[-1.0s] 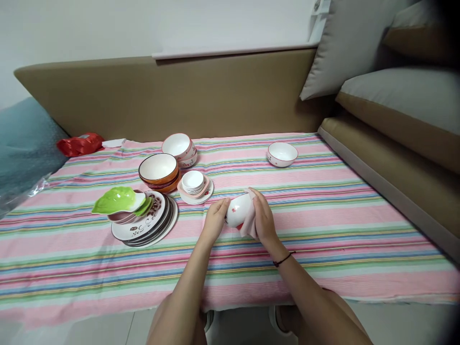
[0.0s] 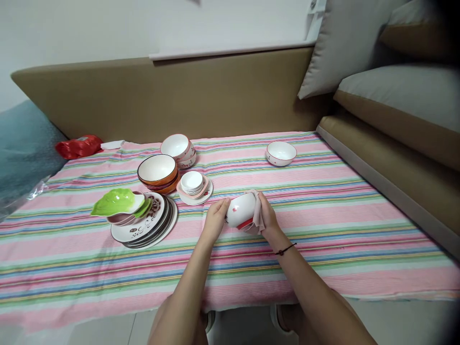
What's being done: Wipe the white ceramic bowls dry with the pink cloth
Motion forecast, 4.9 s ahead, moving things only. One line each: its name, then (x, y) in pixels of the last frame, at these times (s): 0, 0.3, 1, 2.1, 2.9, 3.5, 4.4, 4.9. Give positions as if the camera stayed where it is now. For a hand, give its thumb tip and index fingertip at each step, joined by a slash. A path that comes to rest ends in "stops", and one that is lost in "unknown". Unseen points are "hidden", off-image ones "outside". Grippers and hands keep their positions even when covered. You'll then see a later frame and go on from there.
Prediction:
white ceramic bowl with red base: (241, 211) (239, 211) (239, 211) (231, 222) (232, 218) (240, 211) stops
pink cloth: (257, 213) (256, 216) (249, 219) (242, 227) (239, 231) (253, 218) stops
left hand: (232, 197)/(230, 211) (228, 196)/(225, 210) (231, 197)/(230, 206) (218, 215)/(221, 205) (229, 204)/(228, 200) (234, 206)/(230, 204) (231, 197)/(228, 210) (231, 197)/(231, 209)
right hand: (262, 194)/(247, 192) (259, 192)/(245, 194) (254, 198)/(246, 190) (250, 205)/(241, 199) (246, 207)/(238, 203) (261, 196)/(252, 192) (259, 192)/(251, 192) (258, 195)/(248, 191)

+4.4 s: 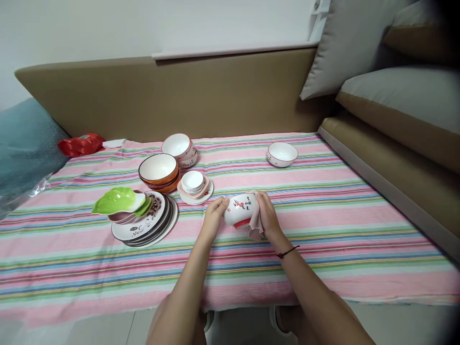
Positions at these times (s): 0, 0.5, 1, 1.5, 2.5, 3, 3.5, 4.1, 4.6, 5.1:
pink cloth: (256, 218) (253, 217) (258, 221) (251, 219) (257, 216) (252, 218) (249, 224) (251, 212) (257, 214) (255, 210)
left hand: (232, 197)/(228, 210) (232, 198)/(231, 209) (229, 197)/(231, 205) (232, 198)/(232, 210) (231, 197)/(235, 199) (233, 194)/(232, 212) (232, 194)/(231, 211) (231, 193)/(231, 211) (236, 195)/(238, 211) (233, 195)/(237, 209)
right hand: (259, 193)/(252, 192) (259, 196)/(248, 191) (259, 194)/(248, 196) (253, 200)/(244, 193) (263, 194)/(254, 191) (254, 202)/(246, 189) (252, 212)/(250, 193) (247, 211)/(260, 190) (256, 199)/(255, 194) (257, 207)/(255, 193)

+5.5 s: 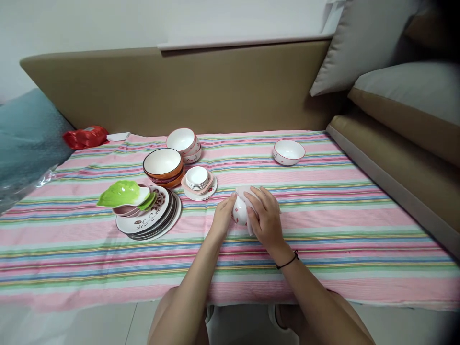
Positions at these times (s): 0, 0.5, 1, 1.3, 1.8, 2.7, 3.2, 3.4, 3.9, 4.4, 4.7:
white ceramic bowl with red base: (245, 209) (250, 209) (252, 209) (249, 211) (257, 210) (255, 208) (255, 210) (255, 209) (256, 212) (258, 210) (253, 210)
pink cloth: (249, 205) (260, 206) (266, 204) (256, 206) (271, 200) (271, 203) (273, 205) (271, 207) (268, 211) (266, 208) (264, 207)
left hand: (239, 193)/(240, 205) (244, 194)/(247, 207) (243, 193)/(243, 209) (245, 193)/(246, 207) (241, 195)/(242, 217) (238, 192)/(243, 206) (237, 190)/(242, 204) (237, 191)/(241, 207) (242, 192)/(242, 208) (246, 193)/(250, 203) (246, 193)/(247, 203)
right hand: (250, 208)/(245, 194) (265, 195)/(254, 186) (271, 191)/(258, 188) (258, 198)/(251, 190) (276, 190)/(263, 184) (276, 192)/(262, 191) (274, 190)/(263, 192) unknown

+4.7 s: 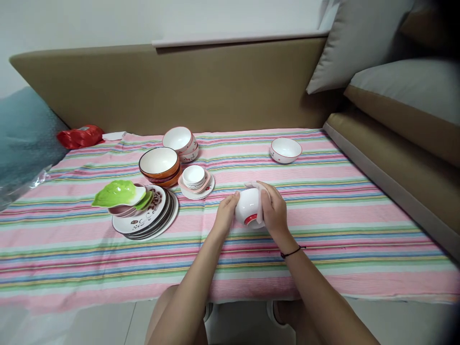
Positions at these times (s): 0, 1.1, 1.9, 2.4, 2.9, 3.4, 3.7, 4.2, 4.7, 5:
white ceramic bowl with red base: (249, 208) (244, 209) (244, 207) (229, 196) (227, 198) (227, 199) (228, 199) (230, 200) stops
pink cloth: (260, 205) (247, 201) (240, 195) (234, 209) (265, 194) (250, 221) (247, 226) (249, 224) (256, 230) (251, 229)
left hand: (242, 192)/(244, 201) (235, 192)/(247, 194) (216, 189)/(238, 189) (216, 192)/(221, 185) (212, 192)/(214, 187) (216, 187)/(218, 187) (218, 188)/(218, 187) (221, 188)/(221, 188) (219, 190)/(220, 190) (226, 190)/(226, 191)
right hand: (265, 191)/(255, 184) (249, 204)/(241, 190) (239, 211)/(234, 193) (236, 215)/(223, 209) (272, 201)/(257, 195) (244, 207)/(237, 193) (243, 210)/(235, 192) (249, 208)/(240, 192) (257, 208)/(248, 194) (253, 205)/(249, 190)

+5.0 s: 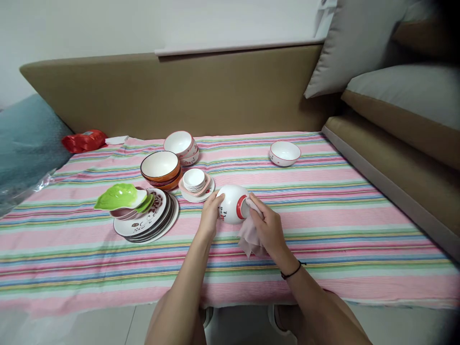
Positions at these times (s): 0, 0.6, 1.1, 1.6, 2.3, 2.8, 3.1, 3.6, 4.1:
pink cloth: (251, 232) (258, 233) (255, 226) (244, 210) (245, 220) (255, 234) (256, 228) (258, 233) (256, 225)
left hand: (226, 193)/(226, 193) (234, 195)/(235, 192) (233, 193)/(234, 194) (225, 190)/(224, 198) (213, 195)/(219, 193) (218, 193)/(221, 194) (225, 193)/(225, 197) (223, 192)/(223, 198) (231, 193)/(232, 198)
right hand: (252, 208)/(249, 192) (260, 212)/(253, 197) (257, 213)/(246, 201) (250, 217)/(233, 201) (248, 219)/(235, 205) (253, 213)/(248, 198) (255, 205)/(249, 191) (258, 208)/(250, 199) (258, 206)/(248, 193)

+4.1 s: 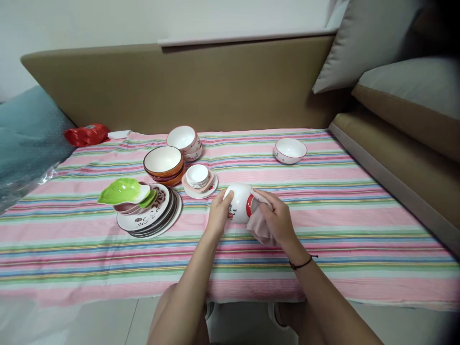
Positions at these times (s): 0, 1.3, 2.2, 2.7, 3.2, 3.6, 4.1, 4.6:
pink cloth: (259, 222) (268, 220) (268, 235) (271, 238) (266, 222) (254, 220) (259, 219) (254, 214)
right hand: (263, 203)/(252, 190) (269, 198)/(261, 187) (266, 207)/(264, 213) (270, 213)/(261, 220) (265, 206)/(260, 193) (257, 205)/(251, 188) (260, 207)/(250, 193) (254, 206)/(246, 191)

